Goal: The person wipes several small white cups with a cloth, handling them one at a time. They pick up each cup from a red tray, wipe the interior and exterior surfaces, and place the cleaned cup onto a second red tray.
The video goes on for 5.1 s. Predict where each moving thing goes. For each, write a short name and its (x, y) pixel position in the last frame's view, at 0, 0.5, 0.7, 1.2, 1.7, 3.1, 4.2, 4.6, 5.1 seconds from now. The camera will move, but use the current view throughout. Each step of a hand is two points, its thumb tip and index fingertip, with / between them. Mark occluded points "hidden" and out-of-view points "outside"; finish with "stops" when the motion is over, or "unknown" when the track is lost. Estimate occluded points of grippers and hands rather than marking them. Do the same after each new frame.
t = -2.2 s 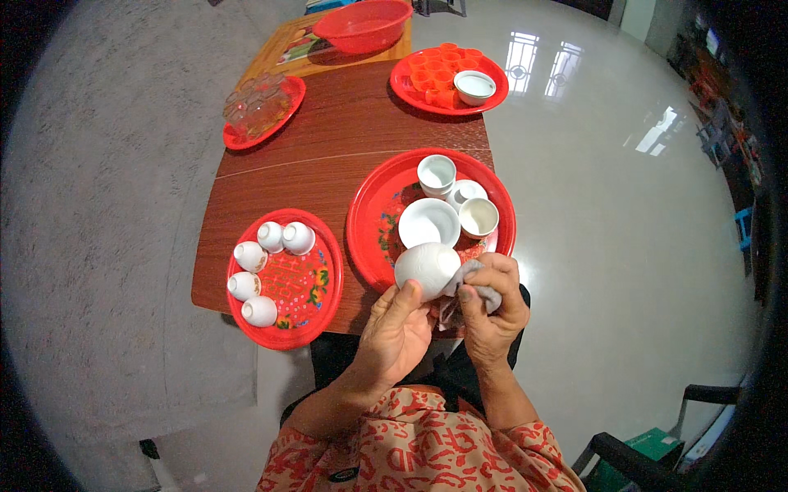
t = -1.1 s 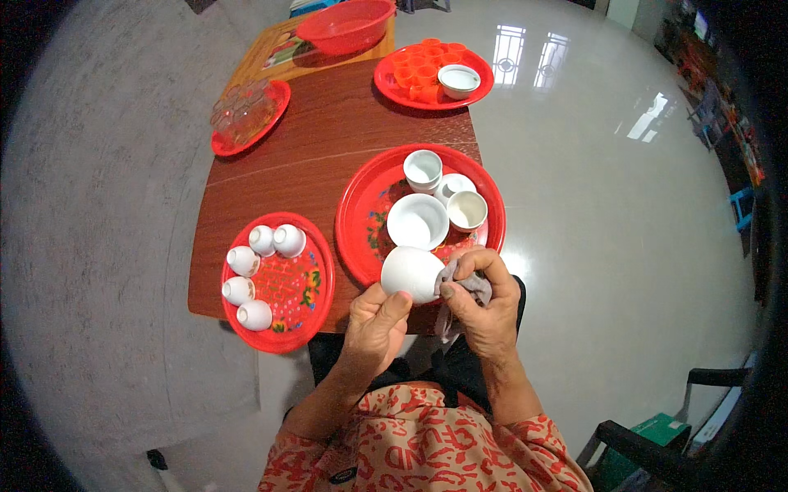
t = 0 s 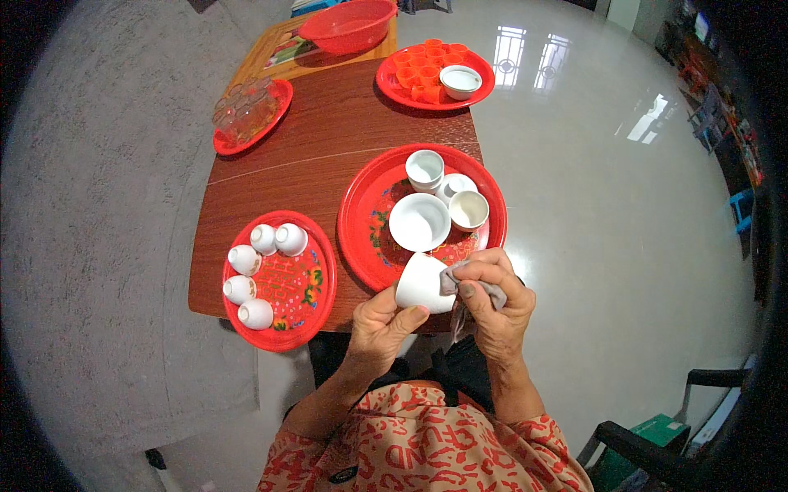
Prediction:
small white ceramic cup: (425, 283) (434, 294) (432, 287) (435, 302) (431, 300) (407, 304) (415, 283) (423, 282) (414, 276)
grey cloth: (468, 288) (470, 287) (463, 298) (458, 288) (453, 303) (455, 310) (458, 288) (463, 287) (461, 295)
left hand: (423, 309)/(432, 282) (434, 320)/(437, 284) (436, 319)/(438, 284) (442, 330)/(441, 301) (432, 331)/(436, 302) (377, 322)/(415, 279) (386, 289)/(415, 263) (396, 283)/(423, 261) (398, 287)/(419, 258)
right hand: (452, 291)/(458, 274) (453, 294)/(459, 273) (448, 308)/(450, 291) (447, 295)/(449, 277) (441, 309)/(441, 290) (438, 314)/(441, 297) (441, 288)/(450, 274) (449, 283)/(459, 271) (445, 294)/(455, 284)

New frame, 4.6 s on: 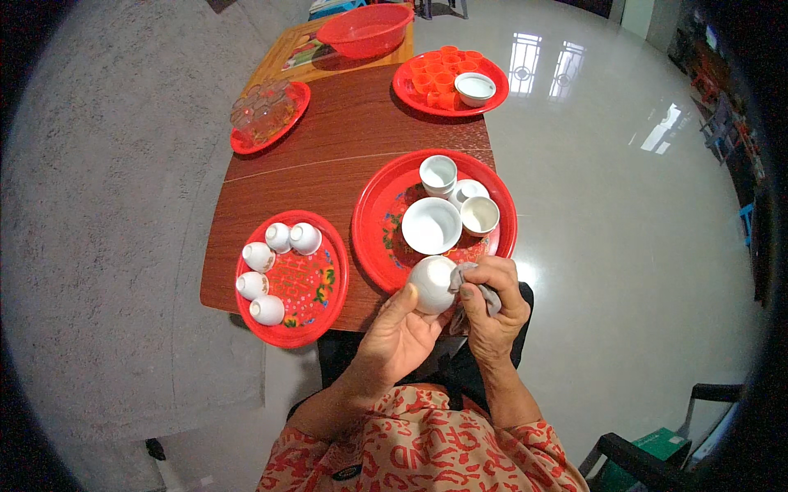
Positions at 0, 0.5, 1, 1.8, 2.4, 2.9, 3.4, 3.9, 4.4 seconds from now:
small white ceramic cup: (433, 284) (424, 278) (427, 284) (431, 305) (436, 313) (436, 301) (438, 309) (442, 304) (434, 315)
grey cloth: (472, 290) (470, 298) (467, 295) (461, 315) (465, 313) (464, 311) (464, 310) (455, 328) (477, 319)
left hand: (407, 284)/(434, 264) (408, 287)/(430, 261) (421, 294)/(437, 269) (443, 337)/(444, 310) (444, 344)/(444, 321) (440, 335)/(440, 308) (437, 338)/(439, 321) (443, 343)/(441, 314) (432, 351)/(434, 319)
right hand: (458, 286)/(468, 275) (454, 296)/(464, 287) (455, 297)/(462, 286) (442, 317)/(450, 300) (445, 323)/(451, 305) (438, 324)/(447, 307) (449, 309)/(452, 292) (438, 338)/(441, 320) (487, 299)/(473, 265)

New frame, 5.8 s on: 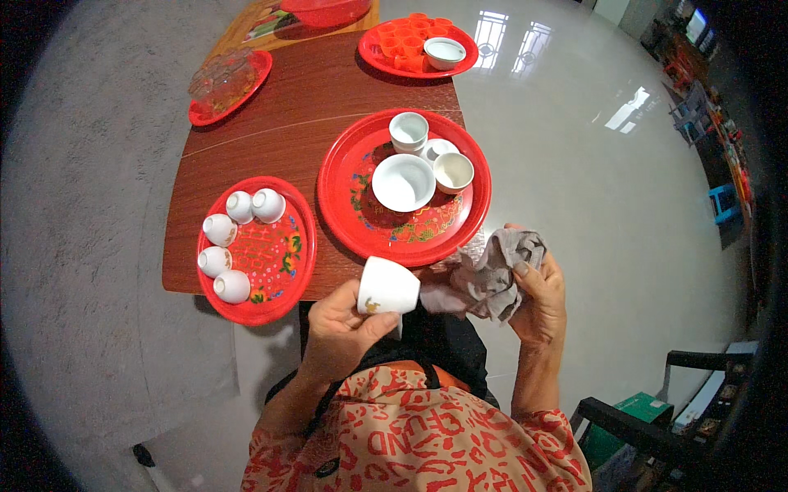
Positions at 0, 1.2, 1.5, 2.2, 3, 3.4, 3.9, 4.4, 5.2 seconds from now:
small white ceramic cup: (389, 287) (415, 300) (409, 300) (409, 297) (404, 286) (380, 264) (387, 277) (388, 278) (417, 307)
grey cloth: (488, 276) (449, 295) (430, 306) (419, 309) (425, 332) (407, 333) (431, 308) (448, 305) (442, 294)
left hand: (395, 318)/(393, 290) (431, 331)/(426, 302) (426, 331)/(422, 311) (419, 337)/(414, 291) (411, 320)/(402, 289) (387, 292)/(380, 268) (395, 304)/(390, 280) (395, 306)/(387, 283) (421, 341)/(424, 304)
right hand: (517, 261)/(508, 232) (437, 329)/(439, 293) (428, 334)/(427, 313) (421, 335)/(416, 315) (453, 283)/(417, 257) (420, 308)/(399, 293) (415, 311)/(428, 278) (436, 318)/(442, 291) (450, 311)/(432, 282)

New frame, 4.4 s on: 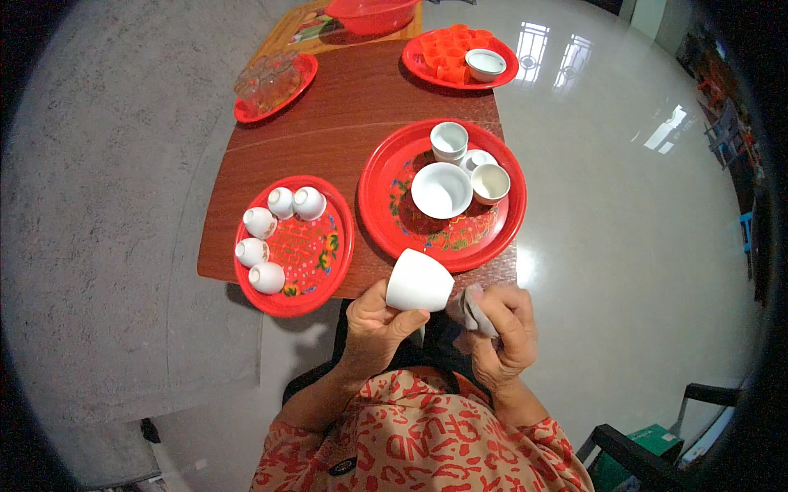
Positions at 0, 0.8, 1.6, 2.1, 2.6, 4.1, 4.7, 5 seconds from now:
small white ceramic cup: (419, 282) (444, 312) (425, 276) (428, 276) (335, 285) (326, 225) stops
grey cloth: (474, 312) (470, 301) (445, 347) (468, 304) (378, 321) (427, 306) (503, 302) (509, 304)
small white ceramic cup: (490, 183) (490, 183) (490, 183) (490, 183) (490, 183) (490, 183) (488, 187) (502, 194)
left hand: (423, 309)/(418, 286) (445, 346)/(451, 310) (425, 302)/(427, 274) (427, 299)/(417, 249) (353, 306)/(331, 257) (359, 243)/(325, 215) (483, 214)/(488, 200) (491, 225)/(499, 210)
right hand: (462, 325)/(469, 297) (476, 319)/(460, 288) (448, 306)/(435, 282) (443, 303)/(454, 269) (364, 301)/(370, 274) (415, 297)/(412, 284) (500, 289)/(495, 276) (509, 287)/(505, 277)

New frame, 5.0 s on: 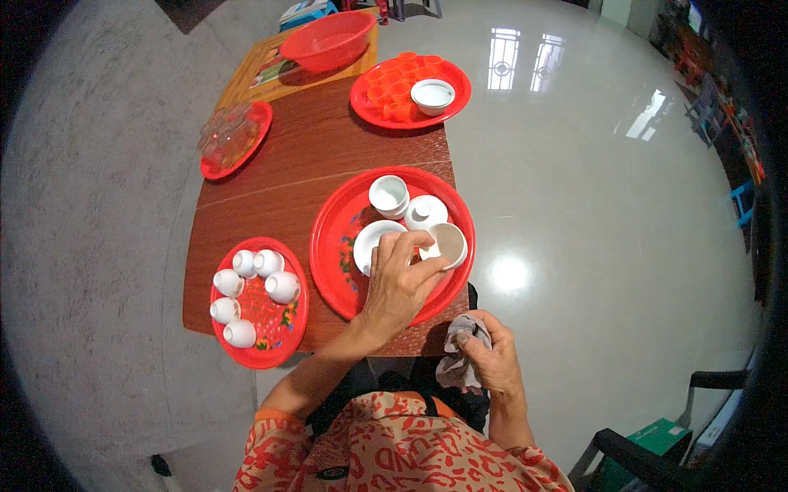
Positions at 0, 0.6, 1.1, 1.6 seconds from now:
grey cloth: (462, 352) (449, 360) (461, 344) (440, 341)
small white ceramic cup: (445, 246) (380, 276) (376, 287) (403, 327)
left hand: (438, 276)/(444, 262) (368, 289)/(376, 288) (366, 299)/(376, 289) (411, 356)/(409, 343)
right hand: (460, 336)/(457, 325) (446, 344)/(443, 334) (488, 319)/(477, 307) (431, 344)/(431, 322)

